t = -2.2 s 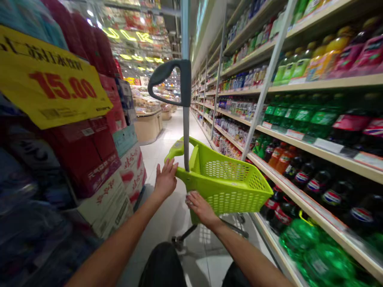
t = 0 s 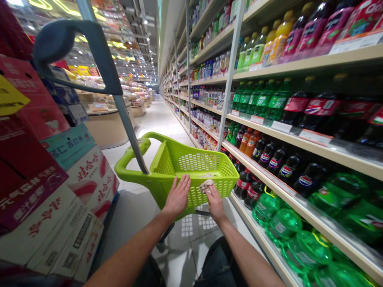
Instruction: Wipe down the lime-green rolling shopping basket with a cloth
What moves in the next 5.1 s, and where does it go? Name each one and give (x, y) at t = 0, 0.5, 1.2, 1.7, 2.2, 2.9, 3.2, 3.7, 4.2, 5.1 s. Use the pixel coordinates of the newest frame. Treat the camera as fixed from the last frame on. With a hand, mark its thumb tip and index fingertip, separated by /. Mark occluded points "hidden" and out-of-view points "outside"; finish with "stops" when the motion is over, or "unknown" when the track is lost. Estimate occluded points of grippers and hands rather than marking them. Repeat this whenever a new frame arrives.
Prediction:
lime-green rolling shopping basket: (180, 170) (178, 170) (178, 168) (177, 169) (178, 170) (181, 170) (183, 171) (183, 172) (187, 173) (195, 176)
small whitish cleaning cloth: (207, 186) (213, 192) (237, 186) (233, 182) (234, 181) (207, 181) (230, 181) (180, 177) (182, 177) (138, 167)
left hand: (185, 194)/(191, 179) (191, 196)/(197, 181) (192, 196)/(197, 181) (188, 195)/(194, 179) (182, 196)/(187, 179) (185, 196)/(189, 180) (185, 197)/(189, 180) (179, 178)/(178, 167) (189, 184)/(193, 180) (132, 174)/(141, 165)
right hand: (211, 195)/(203, 188) (217, 197)/(210, 192) (242, 192)/(238, 183) (238, 186)/(235, 176) (235, 183)/(230, 176) (210, 190)/(202, 181) (232, 187)/(227, 180) (197, 179)/(193, 169) (206, 187)/(205, 180) (210, 179)/(208, 180)

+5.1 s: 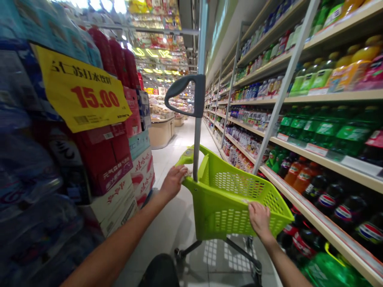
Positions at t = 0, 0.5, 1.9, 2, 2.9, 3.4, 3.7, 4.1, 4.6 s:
lime-green rolling shopping basket: (230, 195) (232, 195) (199, 182) (199, 183) (198, 185) (200, 184) (197, 185) (201, 185) (200, 183)
small whitish cleaning cloth: (186, 172) (191, 175) (193, 172) (203, 179) (197, 177) (194, 173) (223, 187) (195, 172) (189, 171)
left hand: (182, 177)/(188, 172) (185, 178)/(192, 174) (189, 175)/(195, 170) (198, 182)/(206, 178) (193, 168)/(192, 163) (193, 174)/(195, 168) (223, 188)/(223, 180) (196, 174)/(199, 169) (189, 173)/(194, 168)
right hand: (248, 205)/(245, 204) (228, 195)/(226, 191) (222, 195)/(217, 189) (221, 192)/(217, 191) (237, 190)/(230, 189) (236, 191)/(229, 189) (236, 190)/(229, 188) stops

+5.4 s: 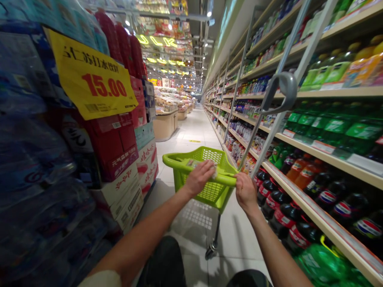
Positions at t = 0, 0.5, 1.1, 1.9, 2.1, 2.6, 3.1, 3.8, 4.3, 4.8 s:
lime-green rolling shopping basket: (202, 174) (209, 174) (212, 174) (215, 174) (218, 174) (220, 178) (219, 181) (220, 183) (221, 185) (223, 191)
small whitish cleaning cloth: (213, 171) (199, 167) (192, 164) (194, 160) (200, 166) (225, 178) (220, 178) (237, 185) (213, 181) (199, 183)
left hand: (210, 175)/(216, 172) (197, 170)/(203, 166) (191, 169)/(197, 163) (192, 161)/(196, 159) (199, 166)/(202, 165) (221, 182)/(227, 178) (221, 181)/(225, 176) (228, 192)/(237, 186) (213, 185)/(221, 178) (203, 185)/(210, 179)
right hand: (240, 179)/(233, 178) (234, 177)/(230, 173) (235, 175)/(232, 173) (232, 176)/(229, 168) (239, 176)/(235, 169) (255, 187)/(246, 183) (265, 189)/(257, 188) (274, 193)/(266, 193) (281, 194)/(273, 195) (291, 202)/(283, 199)

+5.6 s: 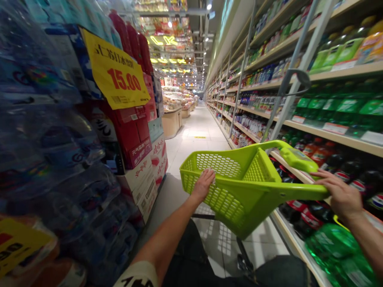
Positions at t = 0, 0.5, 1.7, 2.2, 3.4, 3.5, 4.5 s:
lime-green rolling shopping basket: (236, 183) (236, 184) (228, 180) stops
small whitish cleaning cloth: (212, 175) (200, 174) (320, 187) (292, 186) (290, 190) (300, 186) (299, 191)
left hand: (204, 179)/(212, 173) (196, 178)/(203, 172) (232, 191)/(236, 175) (230, 196)/(235, 177) unknown
right hand: (324, 182)/(314, 186) (330, 188)/(319, 191) (318, 204)/(310, 189) (290, 208)/(281, 195) (289, 214)/(280, 200) stops

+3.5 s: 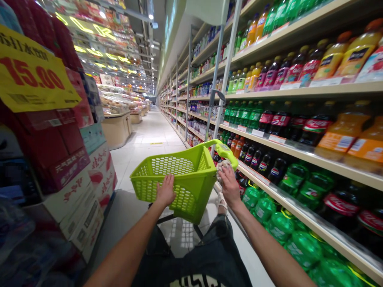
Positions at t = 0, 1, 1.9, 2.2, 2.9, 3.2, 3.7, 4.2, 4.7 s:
lime-green rolling shopping basket: (181, 177) (182, 178) (185, 179) (186, 178) (190, 177) (191, 177) (193, 177) (194, 177) (194, 174)
small whitish cleaning cloth: (223, 167) (224, 170) (215, 172) (200, 186) (184, 192) (170, 177) (147, 185) stops
left hand: (173, 193)/(174, 176) (176, 194)/(176, 177) (172, 196)/(173, 179) (171, 197)/(173, 180) (160, 198)/(163, 181) (148, 198)/(151, 182) (130, 198)/(139, 183) (132, 199)/(141, 183) (134, 201)/(145, 184)
right hand: (221, 184)/(215, 176) (222, 186)/(215, 178) (215, 186)/(208, 179) (202, 195)/(193, 190) (182, 200)/(175, 197) (170, 192)/(163, 188) (146, 201)/(141, 198) (155, 188)/(148, 184) (154, 193)/(149, 192)

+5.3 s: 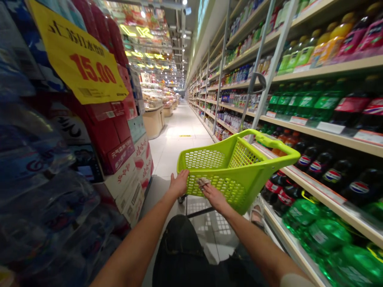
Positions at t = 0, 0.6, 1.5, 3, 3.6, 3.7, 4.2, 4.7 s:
small whitish cleaning cloth: (202, 183) (203, 185) (204, 184) (228, 169) (241, 178) (238, 189) (248, 183) (270, 165)
left hand: (182, 183)/(190, 171) (192, 185)/(200, 173) (204, 185)/(206, 186) (211, 185)/(217, 171) (222, 186)/(225, 170) (222, 185)/(225, 170) (228, 184)/(234, 169) (227, 183)/(231, 167)
right hand: (204, 190)/(198, 188) (211, 194)/(202, 189) (209, 187)/(203, 177) (229, 183)/(222, 179) (244, 188)/(234, 184) (244, 194)/(235, 191) (252, 188)/(243, 184) (278, 176)/(270, 168)

